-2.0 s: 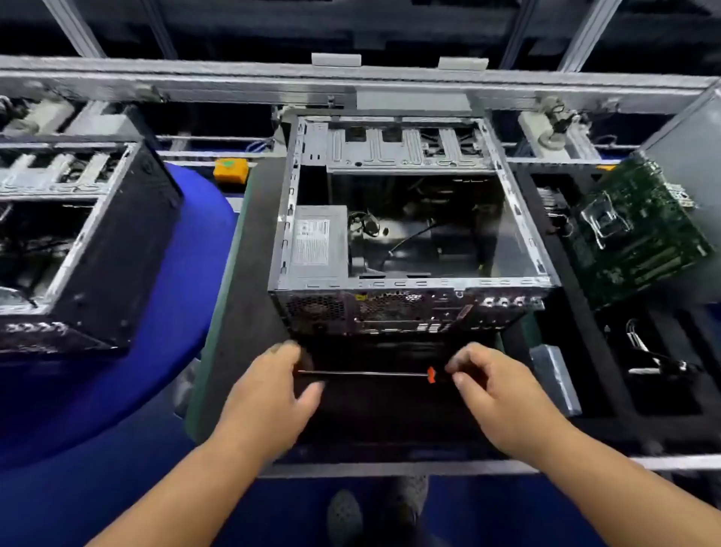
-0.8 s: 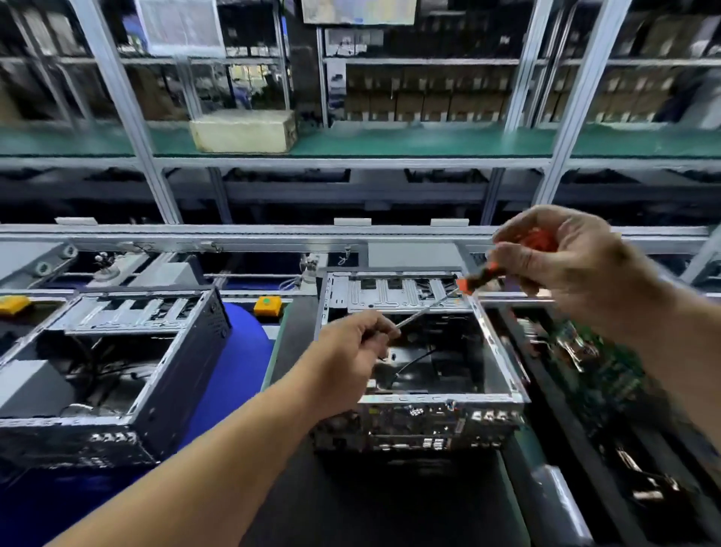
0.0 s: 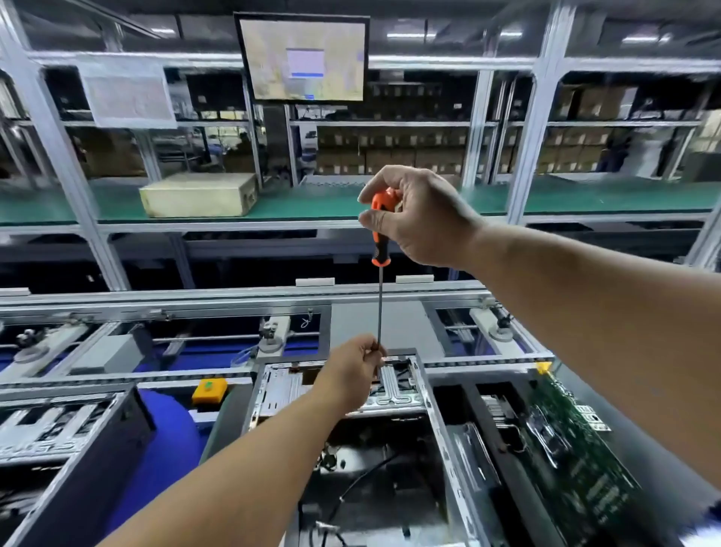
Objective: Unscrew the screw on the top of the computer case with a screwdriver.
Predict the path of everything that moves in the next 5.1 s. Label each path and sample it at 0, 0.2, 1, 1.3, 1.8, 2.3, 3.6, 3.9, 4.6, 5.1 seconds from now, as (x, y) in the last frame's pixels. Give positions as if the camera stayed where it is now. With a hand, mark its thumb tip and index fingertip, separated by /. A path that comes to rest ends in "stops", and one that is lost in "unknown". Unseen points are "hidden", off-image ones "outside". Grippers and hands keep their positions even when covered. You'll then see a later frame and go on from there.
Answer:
orange and black screwdriver: (381, 271) (373, 273) (371, 290) (366, 292) (371, 292) (372, 292) (370, 306) (368, 304) (365, 302) (371, 294)
left hand: (374, 352)/(385, 361) (365, 350)/(375, 355) (365, 361)/(373, 367) (362, 362)/(370, 368) (365, 362)/(374, 367) (366, 265)/(378, 268) (371, 268)/(373, 269) (370, 269)/(368, 279) (368, 270)/(372, 277) (360, 393)/(359, 376)
right hand: (360, 214)/(364, 200) (357, 221)/(362, 209) (354, 244)/(360, 236) (346, 248)/(353, 237) (351, 245)/(364, 245) (355, 244)/(364, 243) (349, 238)/(369, 247) (346, 244)/(361, 251) (337, 246)/(350, 257) (343, 245)/(371, 262)

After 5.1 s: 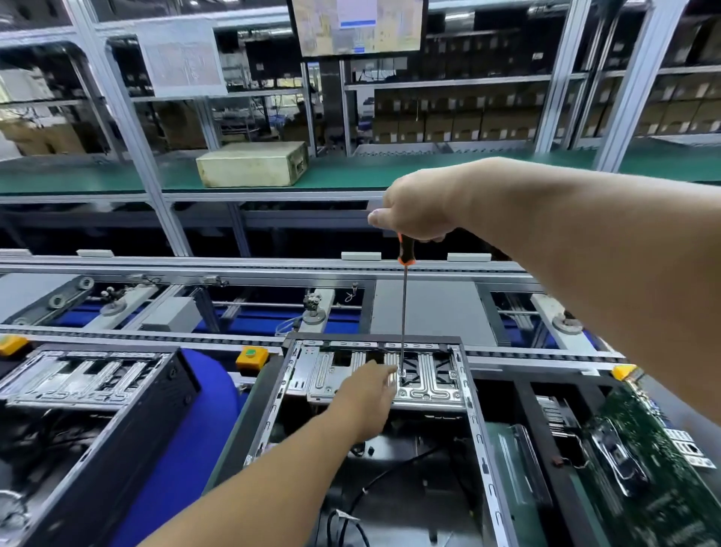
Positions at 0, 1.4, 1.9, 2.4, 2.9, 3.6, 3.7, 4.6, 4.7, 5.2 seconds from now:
left hand: (392, 383)/(393, 364) (345, 409)/(343, 377) stops
right hand: (375, 216)/(408, 238) (405, 214)/(405, 225) (390, 209)/(402, 213) (393, 214)/(390, 219) (390, 215)/(391, 211) (381, 213)/(403, 210) (388, 218)/(394, 213) (393, 218)/(395, 218) (394, 224)/(390, 223) (367, 220)/(403, 224)

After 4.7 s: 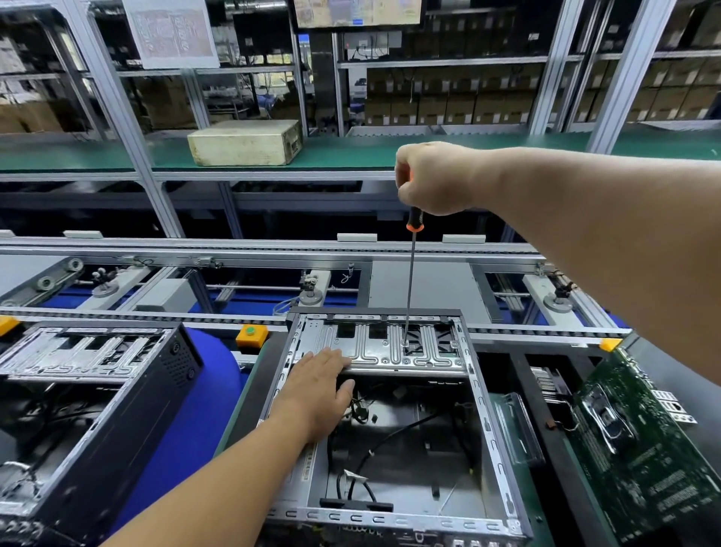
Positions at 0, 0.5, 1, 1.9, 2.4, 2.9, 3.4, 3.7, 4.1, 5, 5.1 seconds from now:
right hand: (404, 191)/(400, 190) (379, 187)/(413, 192) (401, 201)/(391, 197) (407, 188)/(398, 185) (395, 187)/(406, 182) (379, 191)/(406, 184) (399, 196)/(395, 184) (389, 193)/(401, 185) (403, 190)/(405, 179) (402, 185)/(413, 175) (408, 189)/(407, 179)

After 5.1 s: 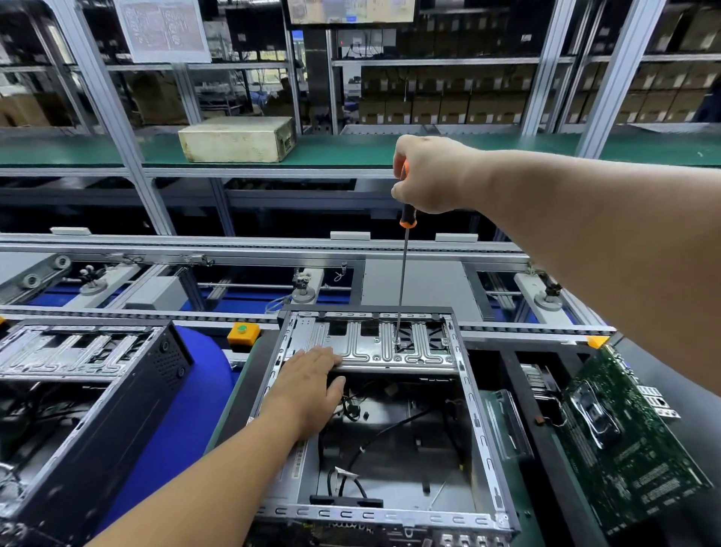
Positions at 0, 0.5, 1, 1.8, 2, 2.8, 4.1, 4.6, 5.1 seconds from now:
orange and black screwdriver: (407, 237) (408, 237) (409, 237) (409, 237) (409, 235) (407, 236) (415, 237) (418, 230) (440, 240)
left hand: (342, 372)/(340, 352) (342, 373)/(340, 351) (342, 373)/(340, 351) (342, 373)/(340, 353) (342, 373)/(340, 353) (342, 372)/(340, 356) (343, 373)/(340, 353) (363, 358)/(355, 335) (392, 341)/(399, 332)
right hand: (399, 186)/(398, 175) (401, 190)/(397, 178) (399, 188)/(398, 174) (389, 185)/(408, 172) (408, 189)/(397, 173) (395, 190)/(398, 170) (423, 202)/(400, 172) (430, 191)/(405, 163) (451, 203)/(427, 171)

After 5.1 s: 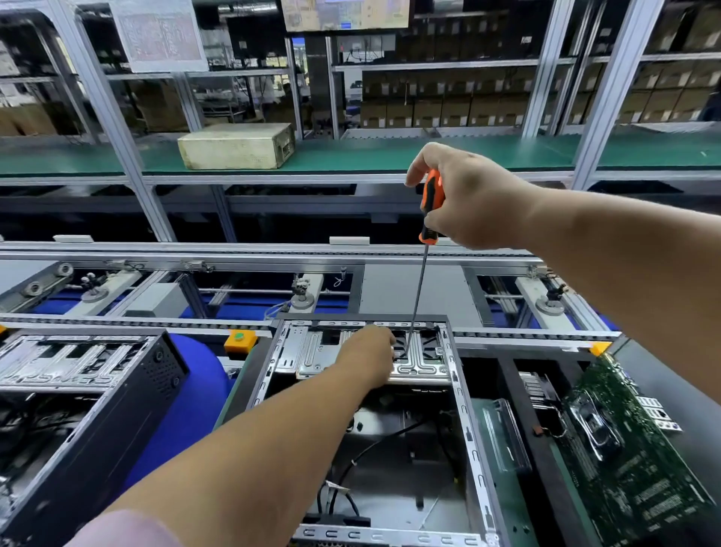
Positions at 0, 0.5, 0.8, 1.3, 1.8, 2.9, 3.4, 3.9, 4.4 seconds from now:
orange and black screwdriver: (426, 252) (421, 258) (415, 260) (404, 266) (406, 263) (397, 267) stops
left hand: (385, 351)/(392, 342) (372, 348)/(379, 353) (369, 348)/(379, 339) (360, 333)/(355, 331) (411, 315)/(416, 308) (407, 239)/(414, 246) (416, 235)/(403, 239) (370, 322)/(367, 328) (313, 387)/(312, 399)
right hand: (436, 213)/(411, 181) (431, 220)/(404, 187) (424, 225)/(396, 192) (414, 231)/(387, 201) (412, 227)/(387, 198) (373, 202)/(390, 201) (381, 216)/(376, 217) (380, 204)/(388, 207) (370, 211)/(381, 216)

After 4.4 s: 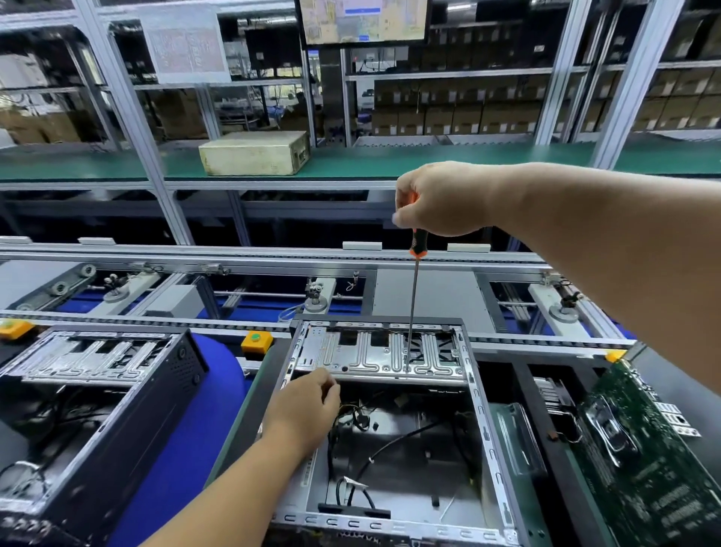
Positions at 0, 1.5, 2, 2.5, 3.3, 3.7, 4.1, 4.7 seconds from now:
left hand: (333, 384)/(332, 395) (333, 386)/(331, 398) (340, 382)/(338, 391) (392, 369)/(406, 354) (412, 362)/(413, 361) (411, 350)/(415, 358) (410, 352)/(408, 362) (410, 351)/(408, 362)
right hand: (395, 215)/(404, 220) (413, 221)/(391, 213) (405, 216)/(406, 220) (390, 219)/(402, 215) (416, 224)/(401, 224) (386, 199)/(415, 206) (411, 214)/(396, 211) (384, 197)/(417, 194)

